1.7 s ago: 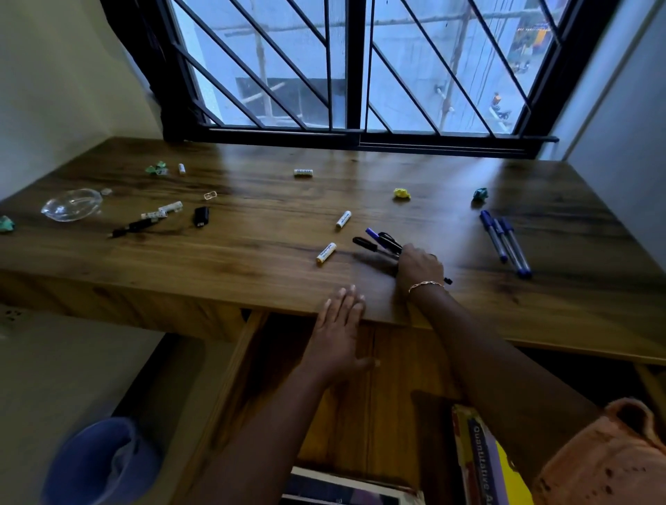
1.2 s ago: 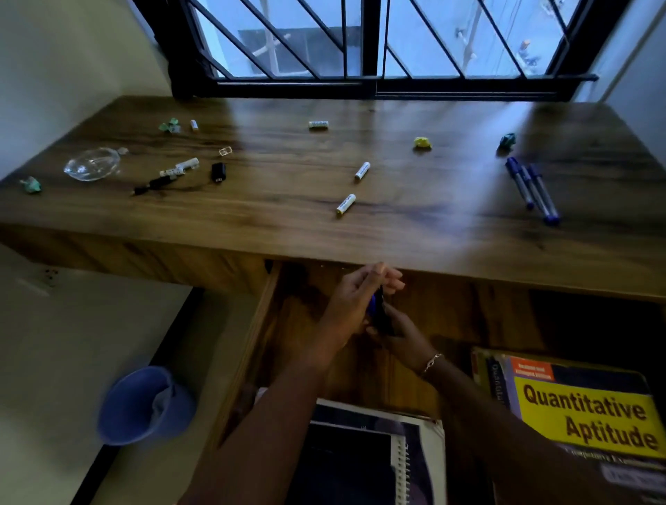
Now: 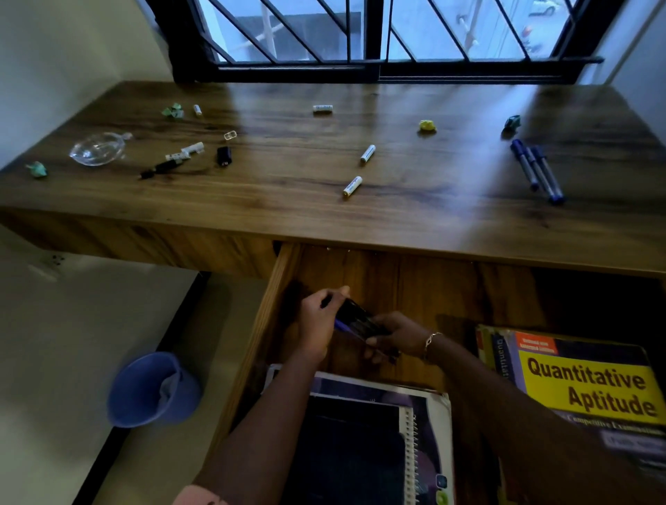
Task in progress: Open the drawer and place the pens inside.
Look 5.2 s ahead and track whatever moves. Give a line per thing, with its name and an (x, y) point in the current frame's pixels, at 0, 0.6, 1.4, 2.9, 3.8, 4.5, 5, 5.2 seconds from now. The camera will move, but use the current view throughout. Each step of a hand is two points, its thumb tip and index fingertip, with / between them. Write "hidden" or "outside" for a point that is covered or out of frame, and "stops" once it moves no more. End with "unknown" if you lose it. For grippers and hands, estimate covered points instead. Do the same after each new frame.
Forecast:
bunch of black and blue pens: (360, 326) (328, 349) (331, 350) hidden hidden hidden hidden hidden
bunch of blue-capped pens: (538, 171) (538, 171) (538, 171) (538, 171) (523, 163) (487, 158) (481, 184) (481, 185)
left hand: (345, 289)/(348, 296) (326, 343)/(331, 317) (321, 353)/(329, 320) (464, 242)/(445, 186) (467, 239)/(437, 196) (493, 101)/(499, 93) (497, 135)/(509, 142) (497, 142)/(514, 147)
right hand: (371, 339)/(361, 332) (345, 339)/(341, 330) (369, 364)/(365, 344) (525, 219)/(541, 202) (530, 174)/(543, 166) (471, 186)/(463, 175) (463, 190)/(455, 182) (462, 197)/(456, 193)

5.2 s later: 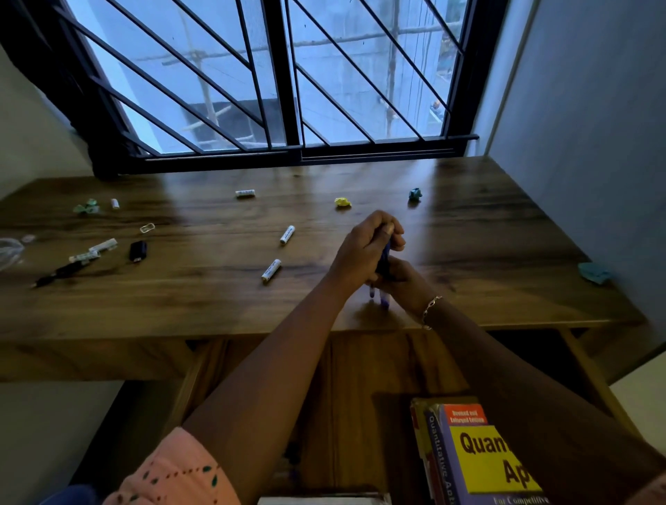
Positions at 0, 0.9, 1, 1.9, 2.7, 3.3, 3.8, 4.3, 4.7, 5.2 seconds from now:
bunch of blue-capped pens: (382, 267) (340, 423) (342, 423) (344, 429) (343, 445) (344, 452) (344, 452) (344, 452) (344, 452) hidden
wooden drawer with books: (380, 427) (380, 427) (380, 427) (380, 427) (380, 427) (380, 427) (380, 427) outside (408, 462) (395, 400)
left hand: (386, 229)/(399, 233) (346, 383)/(355, 376) (346, 384)/(351, 371) (339, 398)/(344, 377) (353, 420)/(345, 388) outside outside outside outside (387, 484)/(348, 383)
right hand: (370, 277)/(363, 275) (333, 434)/(326, 427) (334, 434)/(329, 427) (338, 444)/(356, 409) (374, 454)/(381, 411) outside outside outside outside (377, 461)/(375, 377)

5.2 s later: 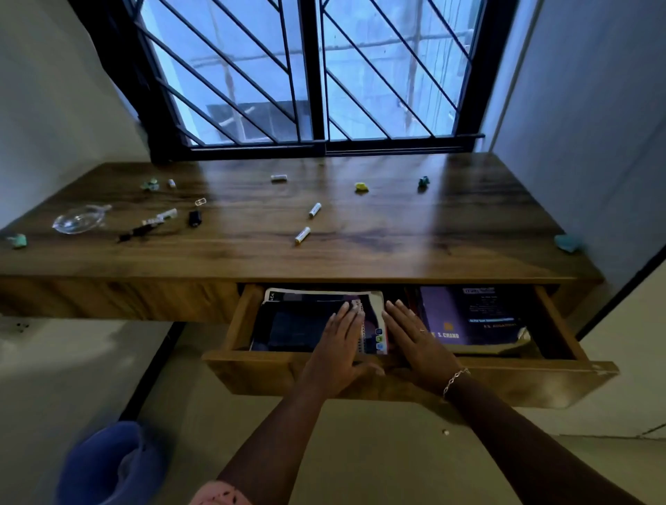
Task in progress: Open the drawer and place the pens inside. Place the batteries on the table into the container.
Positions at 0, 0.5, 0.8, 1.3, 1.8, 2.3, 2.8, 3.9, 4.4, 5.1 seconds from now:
wooden drawer with books: (398, 328) (398, 315) (396, 305) (395, 305) (425, 296) (425, 296) hidden hidden hidden hidden
white AA battery: (302, 234) (302, 234) (302, 234) (302, 234) (302, 234) (302, 234) (301, 232) (256, 188) (214, 190) (80, 206)
white AA battery: (279, 178) (279, 178) (279, 178) (279, 178) (279, 178) (279, 178) (279, 178) (275, 175) (207, 184) (108, 197)
left hand: (388, 365)/(362, 310) (375, 318)/(367, 264) (373, 298)/(367, 255) (367, 305)/(364, 266) (374, 286)/(362, 262) (326, 242)/(309, 221) (301, 230)/(295, 221) (255, 190)/(259, 184) (216, 193)/(216, 187) (84, 209)/(82, 207)
right hand: (382, 358)/(383, 303) (382, 341)/(395, 278) (386, 324)/(388, 278) (379, 308)/(381, 264) (373, 286)/(382, 262) (331, 245)/(333, 228) (322, 208)/(309, 192) (282, 174)/(279, 175) (273, 179)/(278, 180) (109, 201)/(106, 201)

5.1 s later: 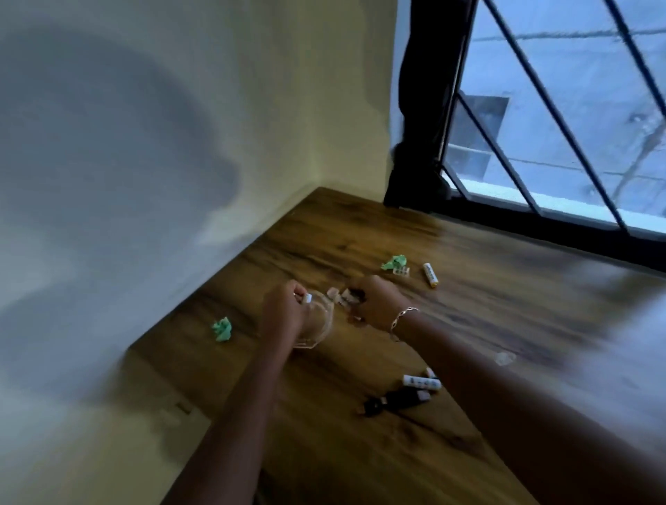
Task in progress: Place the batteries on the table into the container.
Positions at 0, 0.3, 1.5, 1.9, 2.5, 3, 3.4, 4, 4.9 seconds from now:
white AA battery: (306, 299) (302, 302) (286, 316) stops
white AA battery: (349, 297) (339, 302) (302, 321) stops
white AA battery: (430, 275) (430, 275) (430, 275) (428, 268) (418, 263) (328, 290) (312, 310) stops
white AA battery: (421, 382) (421, 382) (421, 382) (424, 383) (412, 371) (292, 292) (286, 310) hidden hidden
white AA battery: (431, 372) (431, 372) (431, 372) (431, 372) (431, 372) (431, 372) (430, 357) (428, 336) hidden
left hand: (310, 304)/(306, 296) (301, 300)/(298, 295) (422, 331)/(423, 323) (424, 383)/(424, 365) (410, 367)/(410, 357) (295, 299)/(284, 298) (284, 293)/(277, 297) (345, 290)/(342, 281) (316, 285)/(324, 287)
right hand: (349, 306)/(344, 303) (318, 303)/(301, 304) (446, 279)/(441, 273) (425, 271)/(433, 261) (419, 265)/(418, 261) (326, 289)/(323, 281) (353, 287)/(352, 284) (423, 327)/(414, 321) (348, 317)/(334, 308)

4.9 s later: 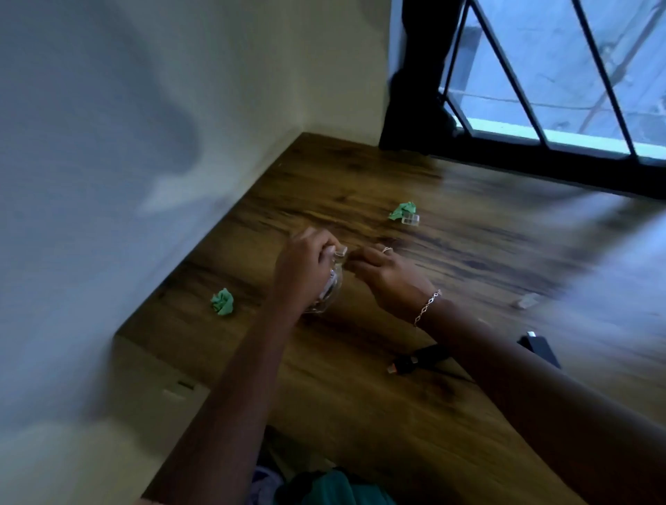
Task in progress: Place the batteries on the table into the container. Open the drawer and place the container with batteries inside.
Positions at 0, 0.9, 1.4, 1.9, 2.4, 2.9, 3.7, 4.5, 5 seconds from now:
plain wooden drawer: hidden outside outside outside (365, 440) (367, 441) outside outside outside
left hand: (327, 244)/(336, 245) (529, 395)/(515, 328) (565, 502)/(552, 441) outside (302, 448)/(345, 450) (275, 451)/(319, 437) outside outside outside
right hand: (364, 276)/(347, 267) (532, 380)/(548, 329) (582, 494)/(592, 444) outside outside outside outside outside outside

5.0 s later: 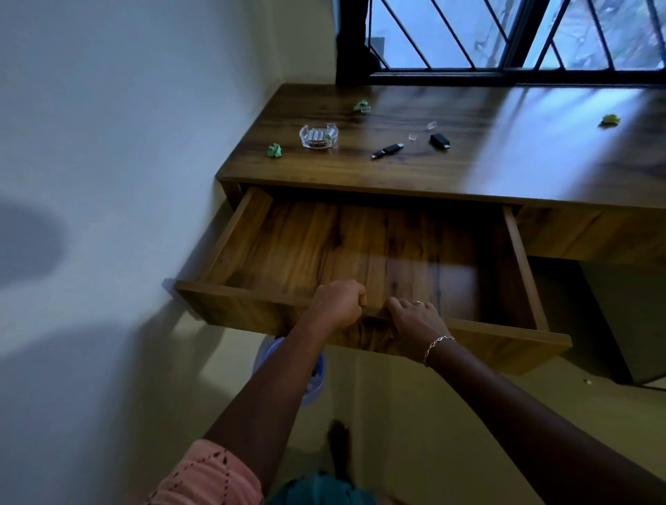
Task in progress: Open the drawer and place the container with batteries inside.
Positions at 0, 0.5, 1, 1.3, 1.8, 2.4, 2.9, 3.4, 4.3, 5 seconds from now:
plain wooden drawer: (373, 266) (372, 276) (372, 280) (370, 288) stops
clear glass bowl: (319, 136) (319, 136) (319, 136) (319, 136) (319, 136) (317, 135) (320, 140) (307, 161) (255, 298) (267, 289)
left hand: (355, 299)/(367, 298) (358, 307)/(363, 317) (356, 304)/(364, 307) (352, 273)/(347, 244) (312, 203)/(301, 171) (293, 181)/(297, 161) (294, 179)/(296, 162) (278, 149)/(284, 152) (246, 272)/(245, 278) (265, 284)/(256, 266)
right hand: (384, 325)/(385, 305) (378, 341)/(382, 322) (378, 329)/(375, 319) (372, 294)/(383, 280) (332, 196)/(341, 170) (310, 148)/(320, 118) (307, 148)/(317, 120) (294, 171)/(300, 136) (254, 307)/(257, 271) (282, 283)/(297, 256)

